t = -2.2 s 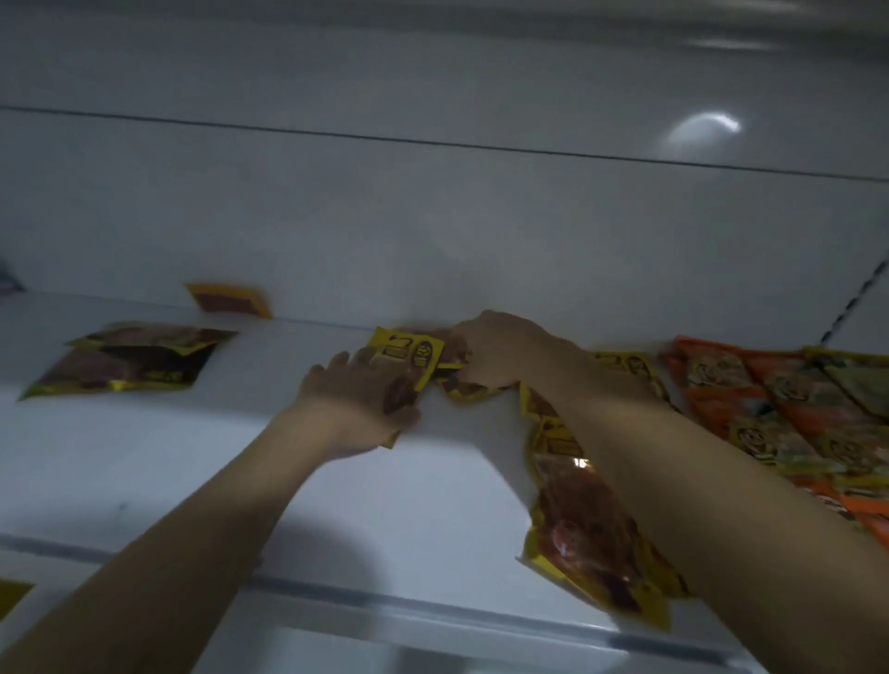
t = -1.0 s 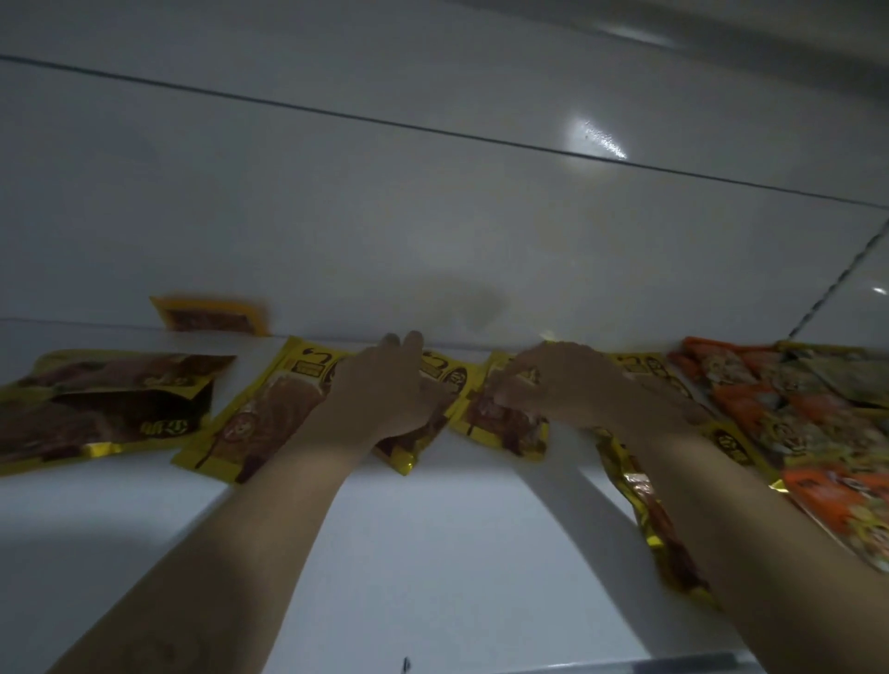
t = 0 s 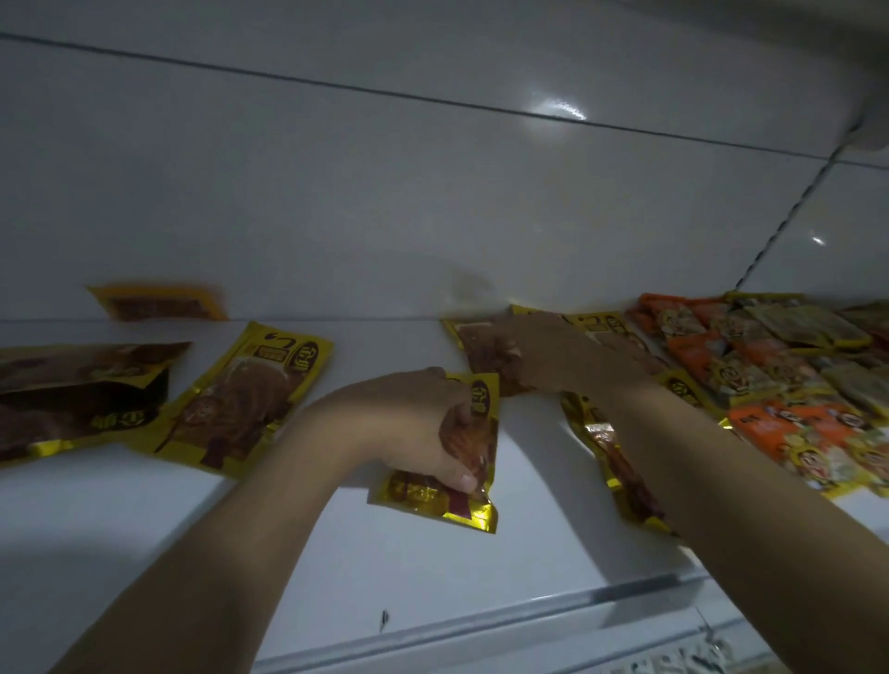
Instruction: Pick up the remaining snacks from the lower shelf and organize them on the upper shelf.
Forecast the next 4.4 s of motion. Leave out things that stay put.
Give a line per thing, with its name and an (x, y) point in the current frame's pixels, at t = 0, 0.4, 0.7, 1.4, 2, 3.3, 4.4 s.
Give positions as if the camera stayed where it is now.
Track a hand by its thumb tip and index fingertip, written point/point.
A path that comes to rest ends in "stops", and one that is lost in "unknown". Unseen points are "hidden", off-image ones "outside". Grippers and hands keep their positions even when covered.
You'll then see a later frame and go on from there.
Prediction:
yellow snack packet: (239, 399) (239, 399) (239, 399) (268, 385) (251, 406) (135, 441) (362, 402)
yellow snack packet: (450, 452) (541, 463) (570, 459) (558, 467) stops
yellow snack packet: (69, 417) (69, 417) (69, 417) (69, 417) (44, 411) outside (259, 389)
yellow snack packet: (83, 364) (83, 364) (83, 364) (83, 364) (88, 367) outside (270, 374)
yellow snack packet: (614, 466) (614, 466) (650, 469) stops
left hand: (478, 485)/(473, 417) (589, 488)/(545, 433) (612, 480)/(575, 422) (334, 435)/(296, 399) (97, 394)/(114, 358) outside/(9, 406) (287, 385)/(282, 395)
right hand: (496, 357)/(469, 337) (588, 419)/(561, 370) (646, 459)/(602, 427) (401, 446)/(368, 392) (190, 453)/(243, 386) (134, 464)/(163, 409) (399, 396)/(407, 348)

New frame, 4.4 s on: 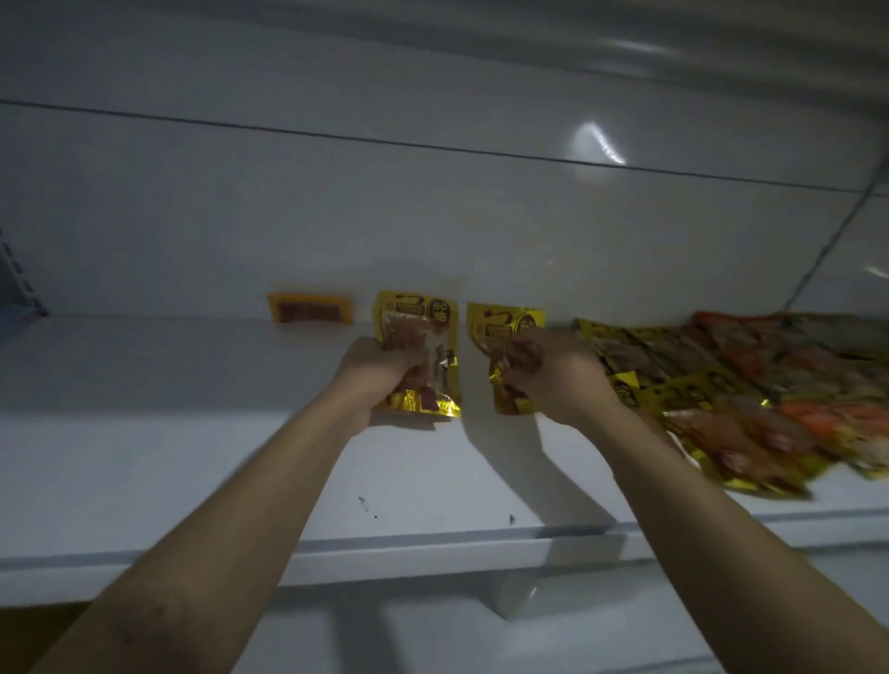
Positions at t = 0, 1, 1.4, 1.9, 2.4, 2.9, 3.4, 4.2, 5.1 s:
yellow snack packet: (506, 357) (667, 342) (676, 338) stops
yellow snack packet: (633, 439) (633, 439) (633, 439) (633, 439) (633, 439) (633, 439) (636, 431) (662, 439) (660, 447)
yellow snack packet: (417, 357) (624, 327) (638, 311) (584, 321) (574, 350) (579, 345) (571, 351) stops
yellow snack packet: (421, 349) (604, 323) (626, 309) (608, 339) (611, 348) (631, 343) (622, 347) stops
yellow snack packet: (729, 447) (729, 447) (729, 447) (729, 447) (729, 447) (729, 447) (735, 446) (748, 435) (768, 442)
yellow snack packet: (778, 438) (778, 438) (778, 438) (778, 438) (778, 438) (778, 438) (786, 431) (817, 418) hidden
left hand: (427, 360)/(424, 367) (644, 323)/(628, 331) (696, 304)/(660, 308) (590, 315)/(596, 321) (614, 351)/(579, 348) (618, 350)/(589, 335) (779, 463)/(726, 409) (713, 429)/(670, 391) (555, 350)/(521, 312)
right hand: (507, 373)/(510, 339) (674, 345)/(682, 340) (679, 290)/(661, 267) (648, 324)/(646, 314) (625, 367)/(615, 354) (689, 362)/(661, 342) (754, 437)/(729, 410) (725, 439)/(683, 400) (581, 329)/(567, 277)

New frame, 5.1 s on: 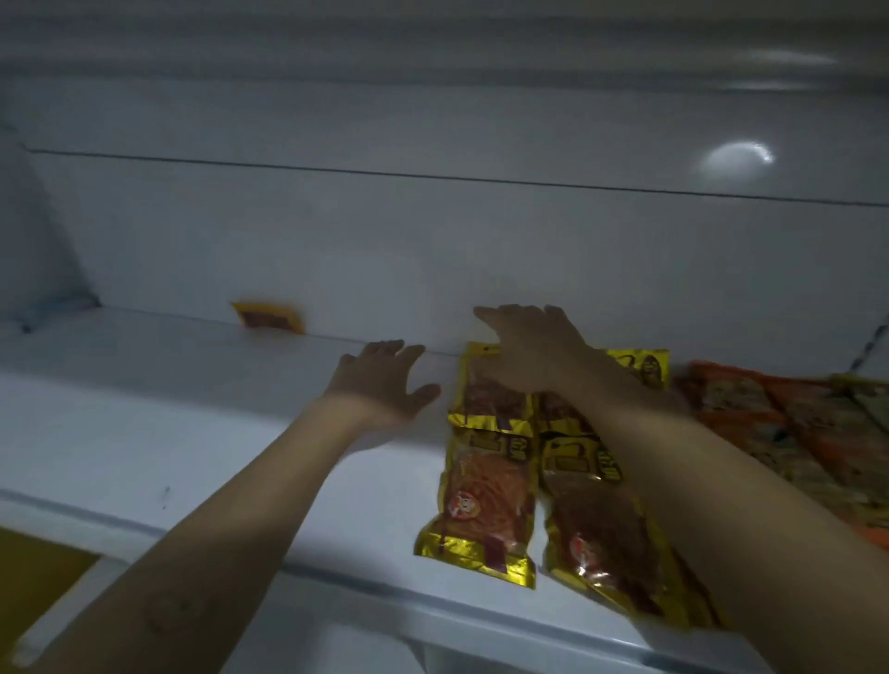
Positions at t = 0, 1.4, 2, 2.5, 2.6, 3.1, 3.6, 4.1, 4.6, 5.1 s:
small orange snack packet: (268, 317) (226, 325) (339, 300) outside outside hidden hidden hidden outside outside
left hand: (437, 381)/(422, 336) (221, 338)/(234, 309) (313, 322)/(341, 272) outside outside unknown
right hand: (463, 360)/(474, 303) (248, 315)/(238, 310) (333, 304)/(330, 300) outside outside unknown

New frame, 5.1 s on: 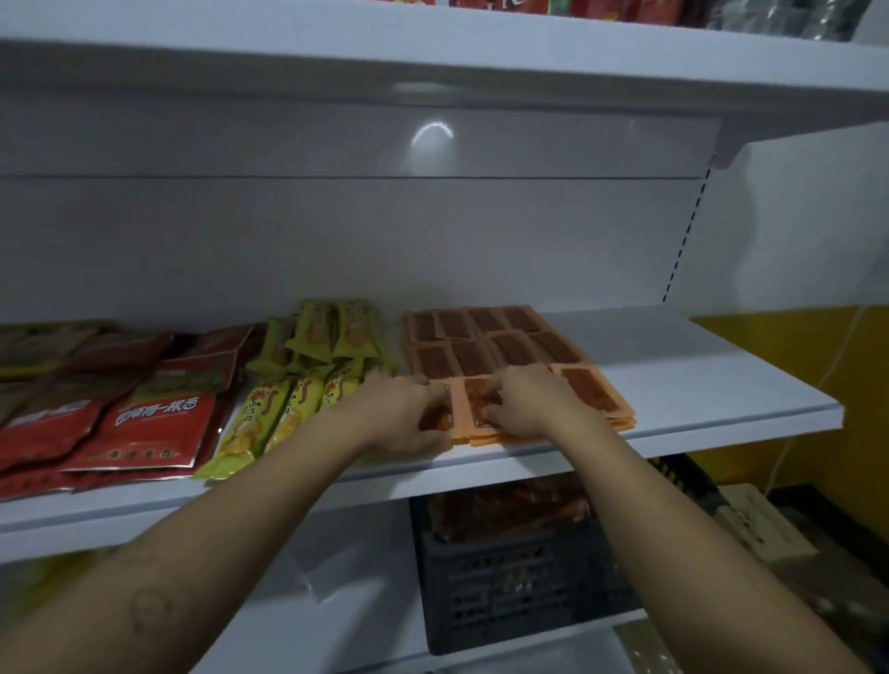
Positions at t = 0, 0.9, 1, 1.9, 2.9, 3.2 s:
small orange snack packet: (436, 411) (374, 432) (374, 432) hidden hidden hidden
left hand: (453, 436)/(454, 404) outside outside outside outside outside
right hand: (482, 409)/(481, 409) outside outside outside outside outside

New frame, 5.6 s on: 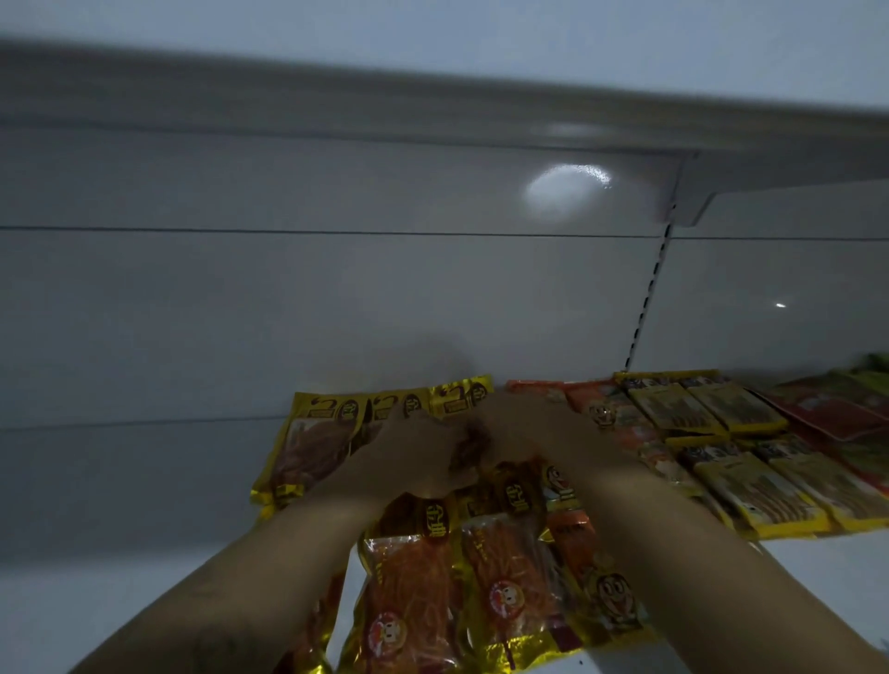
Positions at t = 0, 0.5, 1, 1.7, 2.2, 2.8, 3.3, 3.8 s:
yellow snack packet: (308, 625) (308, 625) (308, 625) (270, 614) (239, 649) outside stops
yellow snack packet: (410, 591) (410, 591) (410, 591) (417, 539) (418, 595) (401, 578) (395, 582) (405, 597)
yellow snack packet: (514, 570) (514, 570) (514, 570) (514, 570) (498, 545) (490, 563) (497, 567) (507, 568)

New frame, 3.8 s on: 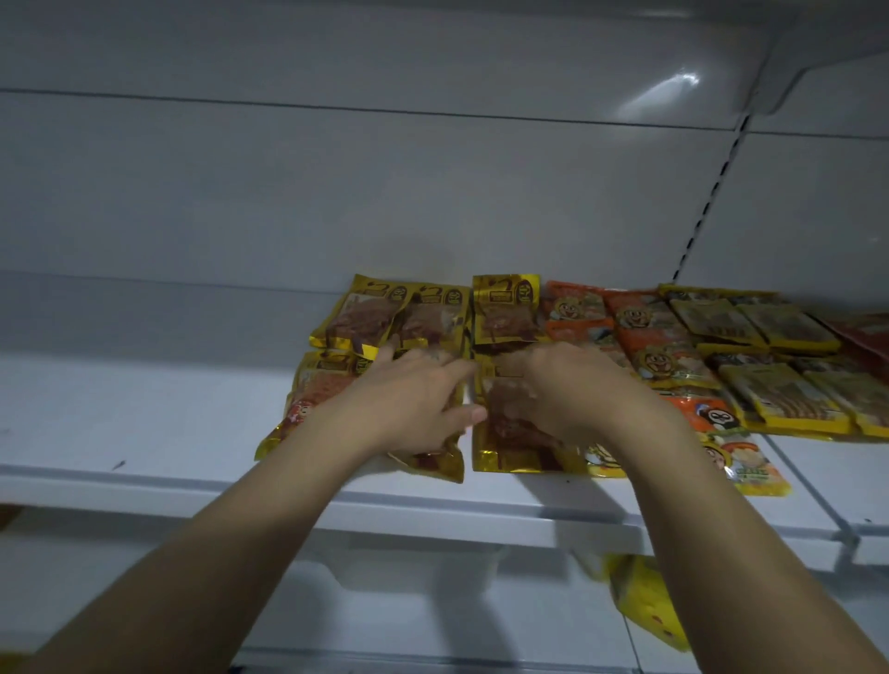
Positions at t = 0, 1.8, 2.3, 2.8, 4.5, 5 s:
yellow snack packet: (428, 424) (419, 404) stops
left hand: (485, 403)/(480, 358) (470, 338)/(467, 308) unknown
right hand: (500, 392)/(478, 361) (547, 318)/(545, 285) unknown

